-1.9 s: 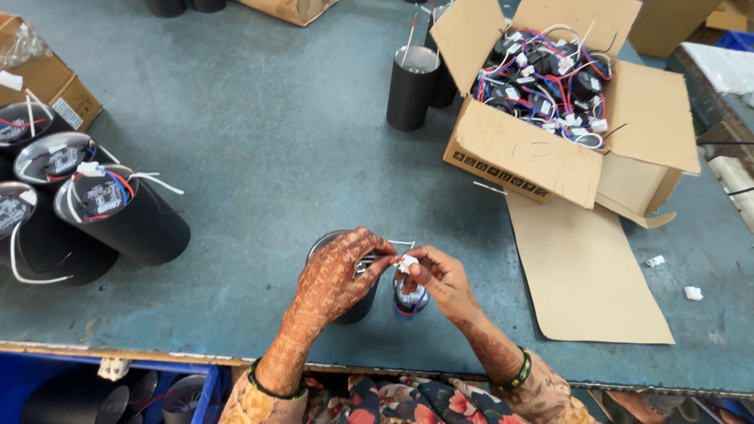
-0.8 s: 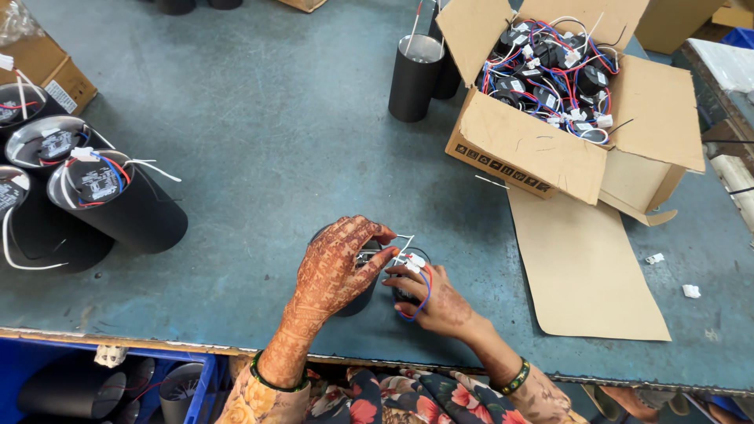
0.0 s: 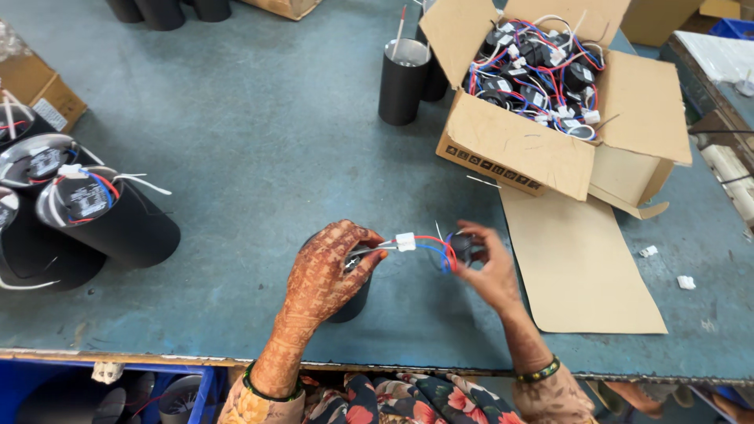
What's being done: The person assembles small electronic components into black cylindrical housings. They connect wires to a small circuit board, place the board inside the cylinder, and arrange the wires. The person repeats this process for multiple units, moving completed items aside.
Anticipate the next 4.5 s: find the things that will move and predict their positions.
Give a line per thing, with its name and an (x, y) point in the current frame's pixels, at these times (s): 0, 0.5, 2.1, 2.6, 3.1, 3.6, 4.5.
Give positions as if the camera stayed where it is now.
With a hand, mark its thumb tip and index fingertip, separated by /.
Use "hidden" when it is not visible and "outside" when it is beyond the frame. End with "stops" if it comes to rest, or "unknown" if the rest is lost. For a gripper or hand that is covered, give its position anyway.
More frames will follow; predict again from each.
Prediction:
round black driver module with wires: (468, 249) (500, 248) (476, 275) (480, 301) (510, 294) (503, 309) (491, 293)
left hand: (381, 255)/(375, 242) (378, 255)/(371, 239) (477, 303)/(464, 267) (496, 321)/(503, 269) (507, 303)/(518, 257) (488, 297)/(493, 256) (480, 322)/(462, 252)
right hand: (448, 263)/(464, 234) (504, 238)/(509, 223) (461, 305)/(481, 255) (514, 349)/(488, 276) unknown

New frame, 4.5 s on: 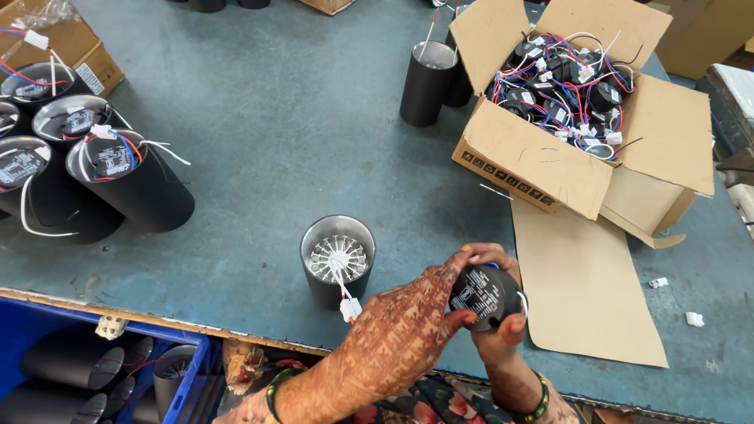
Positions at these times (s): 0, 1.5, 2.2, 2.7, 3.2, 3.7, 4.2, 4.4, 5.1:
round black driver module with wires: (484, 297) (416, 283) (400, 275) (381, 264) (357, 244) (348, 244) (343, 243) (347, 238) (351, 254)
left hand: (470, 325)/(461, 254) (389, 257)/(408, 240) (370, 256)/(380, 229) (351, 242)/(371, 223) (352, 268)/(333, 200) (344, 266)/(328, 212) (340, 267)/(325, 208) (338, 261)/(330, 205) (340, 274)/(356, 240)
right hand: (522, 322)/(475, 265) (440, 258)/(405, 250) (430, 266)/(394, 241) (379, 302)/(387, 234) (351, 280)/(365, 218) (343, 282)/(345, 227) (345, 271)/(346, 222) (358, 264)/(352, 215) (374, 281)/(358, 250)

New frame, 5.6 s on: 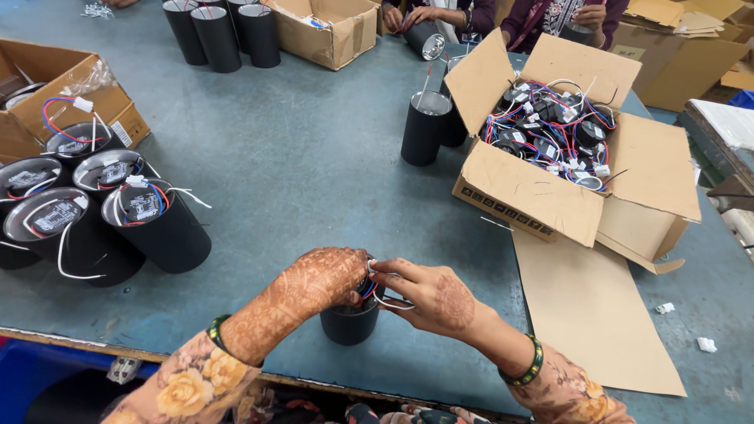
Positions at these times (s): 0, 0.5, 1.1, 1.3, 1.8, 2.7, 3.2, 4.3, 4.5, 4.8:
round black driver module with wires: (362, 284) (360, 281) (364, 287) (362, 287) (362, 285) (350, 281) (349, 281) (348, 277) stops
left hand: (354, 304)/(364, 273) (351, 311)/(351, 272) (360, 302)/(353, 275) (355, 305)/(346, 274) (360, 301)/(346, 269) (331, 276)/(331, 266) (335, 273)/(336, 265) (350, 284)/(343, 260) (351, 294)/(340, 264) (348, 293)/(332, 265)
right hand: (384, 309)/(373, 277) (382, 306)/(371, 275) (384, 321)/(366, 268) (377, 321)/(363, 267) (377, 322)/(362, 266) (372, 331)/(363, 272) (371, 320)/(367, 265) (356, 321)/(362, 280) (360, 312)/(368, 274) (363, 295)/(363, 260)

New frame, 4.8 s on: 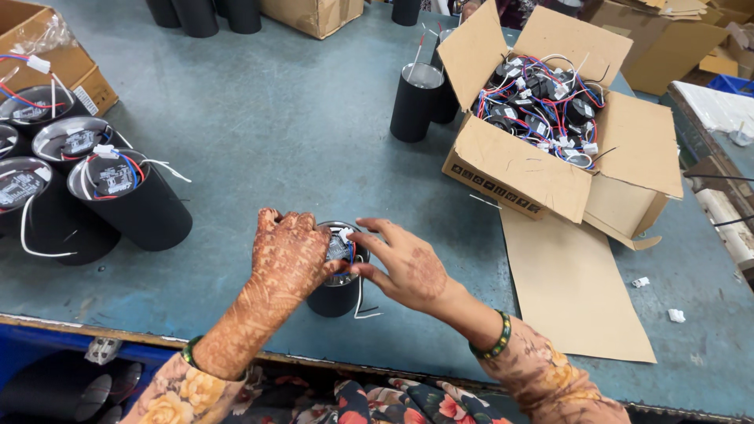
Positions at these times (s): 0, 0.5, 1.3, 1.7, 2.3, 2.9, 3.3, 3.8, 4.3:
left hand: (338, 268)/(321, 241) (342, 265)/(325, 248) (344, 281)/(315, 240) (341, 279)/(336, 236) (343, 277)/(330, 242) (346, 289)/(320, 243) (332, 280)/(313, 246) (324, 267)/(325, 249) (323, 269)/(314, 230)
right hand: (354, 270)/(354, 235) (339, 237)/(336, 219) (340, 243)/(329, 224) (347, 246)/(352, 227) (351, 261)/(353, 240) (352, 270)/(357, 243) (348, 275)/(357, 248) (346, 283)/(355, 248) (394, 271)/(392, 250)

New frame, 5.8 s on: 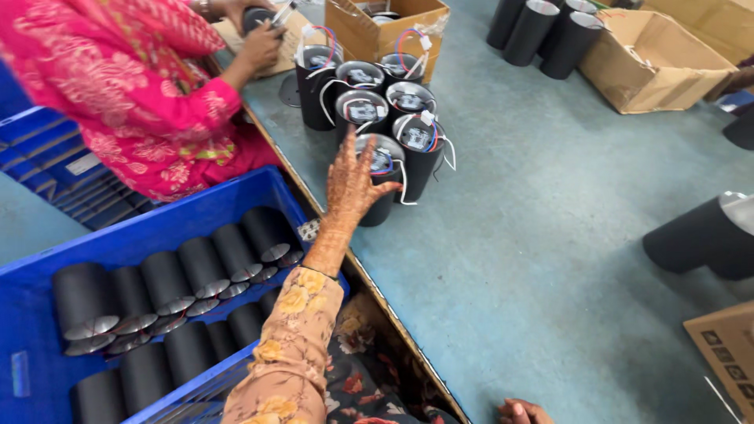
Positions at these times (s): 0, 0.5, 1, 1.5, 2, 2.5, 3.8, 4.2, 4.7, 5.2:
black cylindrical housing: (377, 180) (375, 183) (373, 176) (379, 156) (373, 145) (372, 155) stops
round black driver module with wires: (378, 159) (378, 162) (374, 162) (379, 143) (378, 130) stops
black cylindrical housing: (700, 232) (700, 232) (700, 232) (700, 232) (700, 232) (700, 232) (680, 241) (549, 302) (540, 338) (540, 338)
black cylindrical housing with wired module: (417, 155) (417, 155) (417, 155) (417, 155) (417, 155) (437, 160) (424, 159) stops
left hand: (401, 188)/(376, 128) (409, 178)/(389, 128) (420, 202)/(331, 160) (420, 172)/(340, 138) (414, 164)/(341, 135) (446, 193)/(453, 168) (468, 332)/(467, 326) (455, 334)/(456, 327) (443, 339)/(445, 332) (445, 340)/(445, 333)
right hand: (505, 372)/(494, 369) (513, 394)/(503, 387) (503, 376)/(497, 377) (497, 392)/(491, 390) (494, 404)/(488, 401) (484, 408)/(481, 406) (651, 228)/(671, 225) (551, 324)/(559, 303) (695, 367)/(704, 356) outside

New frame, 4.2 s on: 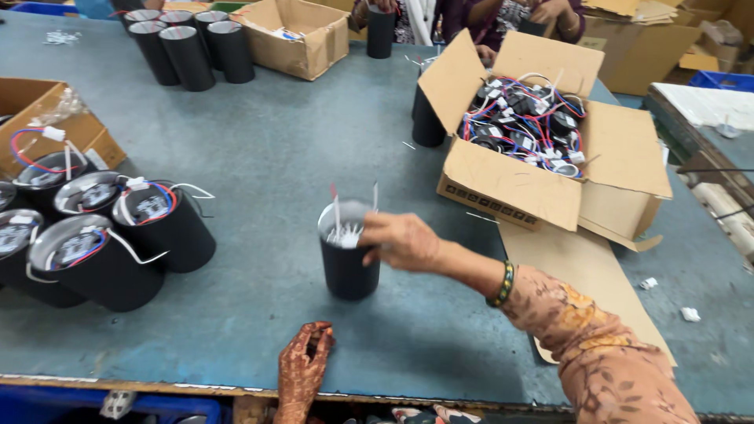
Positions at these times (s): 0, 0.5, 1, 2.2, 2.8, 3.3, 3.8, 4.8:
black cylindrical housing: (350, 250) (355, 283) stops
round black driver module with wires: hidden hidden hidden hidden (449, 275) (449, 268) (446, 282) (429, 307)
left hand: (329, 330)/(327, 324) (327, 341)/(325, 334) (330, 340)/(327, 335) (337, 341)/(334, 335) (335, 336)/(333, 330) (331, 337)/(333, 328) (306, 298)/(303, 288) (382, 288)/(380, 278)
right hand: (367, 261)/(358, 244) (441, 213)/(437, 203) (529, 144)/(544, 132) unknown

